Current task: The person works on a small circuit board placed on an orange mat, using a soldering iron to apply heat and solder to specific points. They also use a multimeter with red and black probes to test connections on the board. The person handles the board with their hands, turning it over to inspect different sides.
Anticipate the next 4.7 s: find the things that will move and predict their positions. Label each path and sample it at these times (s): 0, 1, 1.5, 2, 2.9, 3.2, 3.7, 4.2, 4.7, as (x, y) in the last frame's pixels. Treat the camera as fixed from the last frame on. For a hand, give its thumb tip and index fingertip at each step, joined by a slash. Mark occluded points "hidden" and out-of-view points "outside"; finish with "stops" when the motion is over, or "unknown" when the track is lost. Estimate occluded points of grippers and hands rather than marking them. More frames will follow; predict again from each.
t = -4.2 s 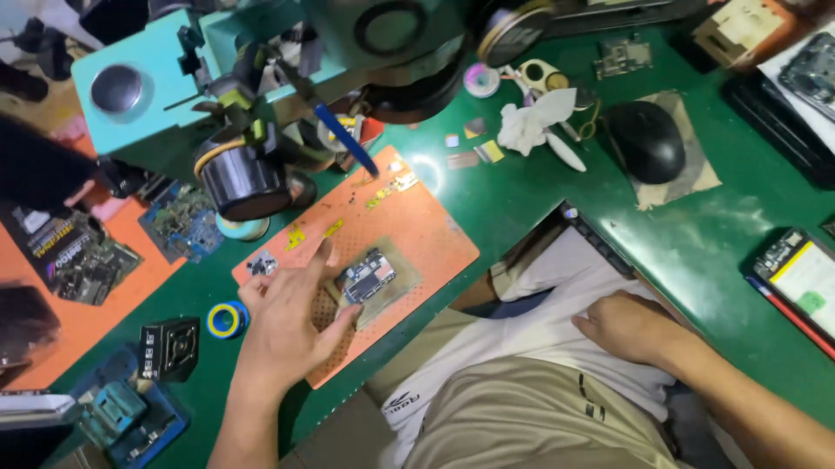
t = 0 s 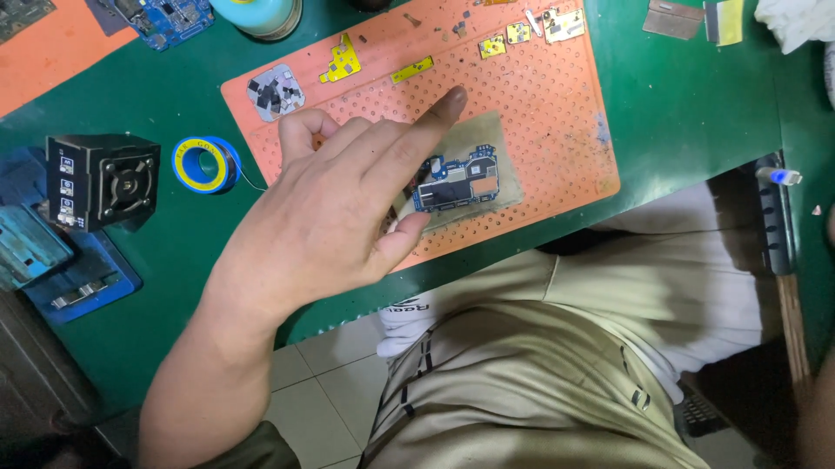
small blue circuit board: (455, 181) (449, 149) (452, 148) (457, 144) (489, 158) (509, 180) (489, 182) stops
left hand: (415, 224)/(454, 105) (387, 155)/(428, 86) (389, 155)/(431, 81) (387, 158)/(432, 72) (440, 168)/(465, 116) (459, 201)/(480, 194) (445, 215)/(467, 174) (441, 212)/(468, 152) (441, 211)/(466, 156)

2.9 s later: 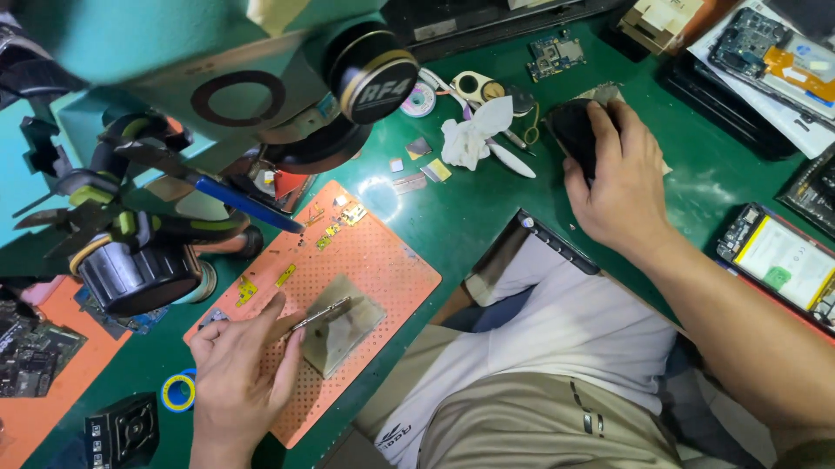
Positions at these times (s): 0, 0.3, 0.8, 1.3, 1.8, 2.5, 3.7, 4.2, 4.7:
small blue circuit board: (320, 314) (342, 318) stops
black computer mouse: (584, 135) (590, 132) (600, 135) (602, 135) (596, 134) (600, 133) stops
left hand: (297, 332)/(285, 304) (316, 345)/(322, 336) (326, 355)/(326, 324) (326, 354)/(321, 312) stops
right hand: (571, 166)/(594, 106) (573, 158)/(594, 100) (581, 154)/(588, 112) (581, 150)/(592, 116) (579, 152)/(601, 101) (578, 148)/(586, 118) (585, 151)/(599, 106) stops

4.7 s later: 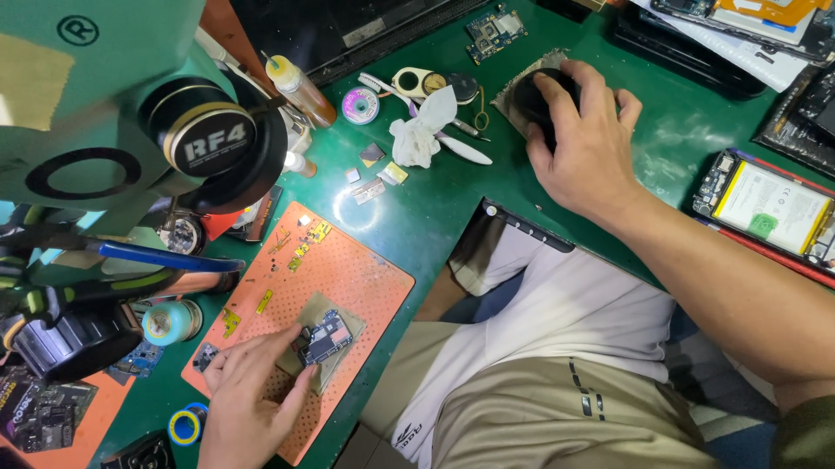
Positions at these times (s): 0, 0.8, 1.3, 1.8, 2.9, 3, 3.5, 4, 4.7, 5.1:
right hand: (536, 128)/(540, 79) (538, 125)/(536, 84) (528, 123)/(522, 94) (544, 127)/(534, 91) (536, 124)/(535, 87) (535, 125)/(530, 94) (523, 126)/(520, 99) (525, 126)/(521, 98) (532, 122)/(527, 91) (538, 127)/(542, 75)

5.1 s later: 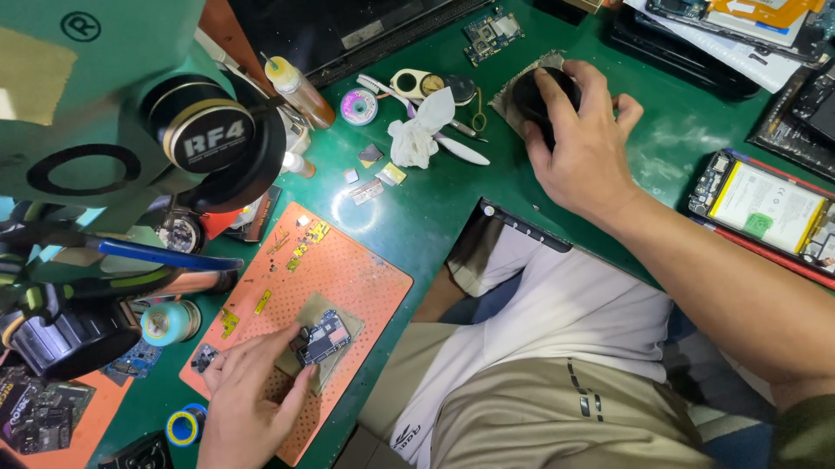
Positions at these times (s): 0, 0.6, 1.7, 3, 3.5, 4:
small blue circuit board: (322, 336) (323, 336) (323, 337) (307, 346) (324, 331) (317, 340)
black computer mouse: (547, 103) (539, 108) (545, 106) (542, 109) (528, 127) (526, 135)
left hand: (308, 374)/(297, 331) (309, 374)/(297, 332) (310, 375)/(298, 331) (301, 382)/(255, 330) (329, 366)/(298, 312) (295, 390)/(274, 326)
right hand: (534, 127)/(538, 76) (525, 129)/(525, 86) (527, 123)/(524, 92) (530, 128)/(525, 91) (526, 139)/(520, 98) (540, 128)/(556, 109)

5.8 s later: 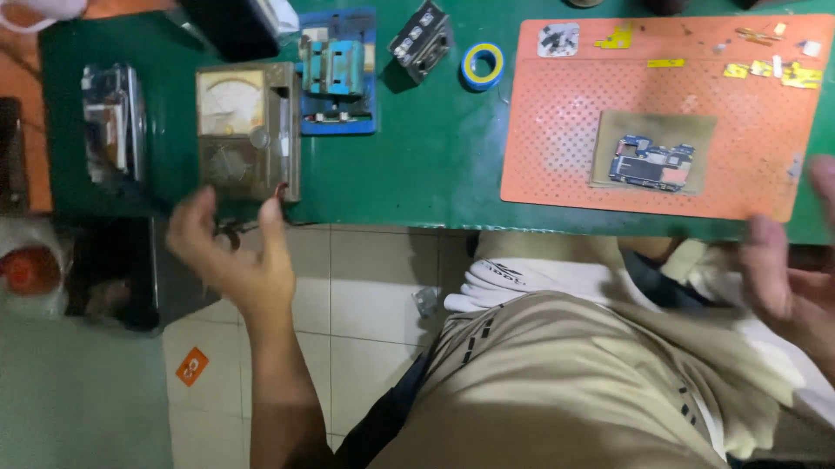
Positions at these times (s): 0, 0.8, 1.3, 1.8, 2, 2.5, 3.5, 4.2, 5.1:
red multimeter probe: hidden (517, 302) (670, 354) (812, 366) outside outside (780, 247) (776, 221) (764, 226)
black multimeter probe: hidden (509, 331) (690, 354) (799, 350) outside outside (590, 178) (592, 188) (593, 191)
left hand: (267, 204)/(205, 195) (494, 319)/(506, 328) (436, 283)/(428, 252) (681, 193)/(704, 152) (701, 181)/(712, 157) (748, 271)/(778, 253) (660, 170)/(663, 157) (649, 176)/(647, 166) (646, 175)/(652, 161)
right hand: (757, 229)/(820, 172) (567, 357)/(543, 285) (680, 349)/(675, 338) (748, 339)/(746, 309) (830, 326)/(777, 292) (816, 353)/(774, 313) (714, 217)/(703, 204) (719, 191)/(702, 175) (714, 196)/(697, 183)

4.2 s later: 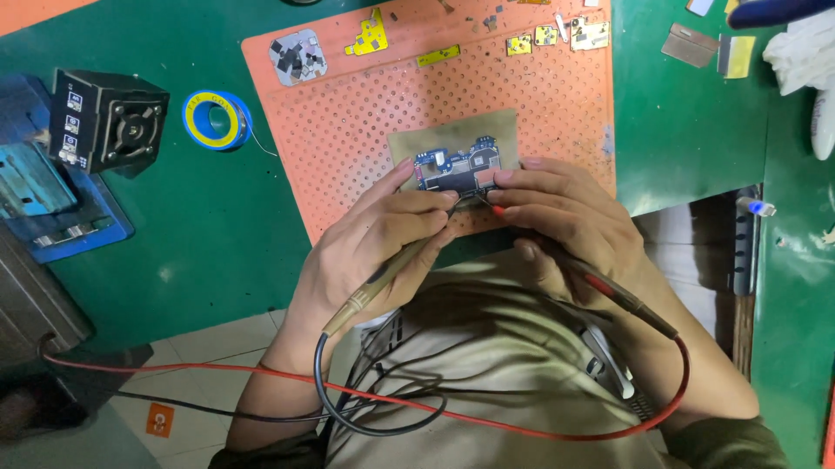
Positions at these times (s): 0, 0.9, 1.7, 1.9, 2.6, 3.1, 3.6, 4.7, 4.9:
red multimeter probe: (584, 271) (577, 272) (568, 280) (569, 281) (570, 280) (529, 306) (527, 308) stops
black multimeter probe: (385, 274) (386, 277) (393, 289) (392, 287) (382, 292) (377, 268) (383, 261) (392, 258) (394, 257)
left hand: (450, 231)/(439, 228) (446, 230)/(439, 226) (421, 271)/(428, 258) (419, 273)/(429, 255) (409, 282)/(425, 258) (440, 241)/(440, 221) (445, 236)/(442, 221) (452, 236)/(456, 219) (458, 237)/(455, 216)
right hand: (522, 244)/(506, 214) (521, 245)/(506, 219) (514, 249)/(502, 222) (511, 248)/(498, 223) (508, 255)/(511, 225) (487, 262)/(485, 233) (487, 258)/(483, 233) (487, 259)/(480, 236) (486, 261)/(479, 238)

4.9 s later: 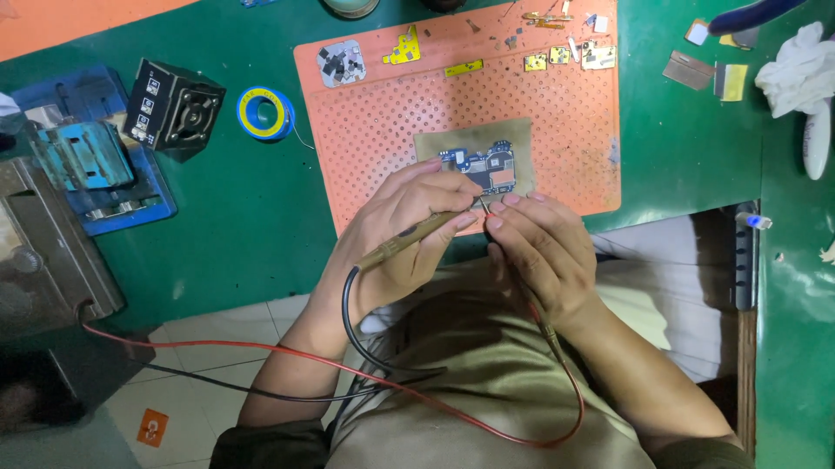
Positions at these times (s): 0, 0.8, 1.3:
red multimeter probe: (526, 294) (520, 310) (525, 304)
black multimeter probe: (411, 236) (427, 246) (416, 246)
left hand: (470, 221)/(468, 201) (461, 244)/(461, 225) (473, 235)/(467, 220)
right hand: (494, 247)/(488, 226) (488, 271)/(485, 240) (488, 265)/(484, 240)

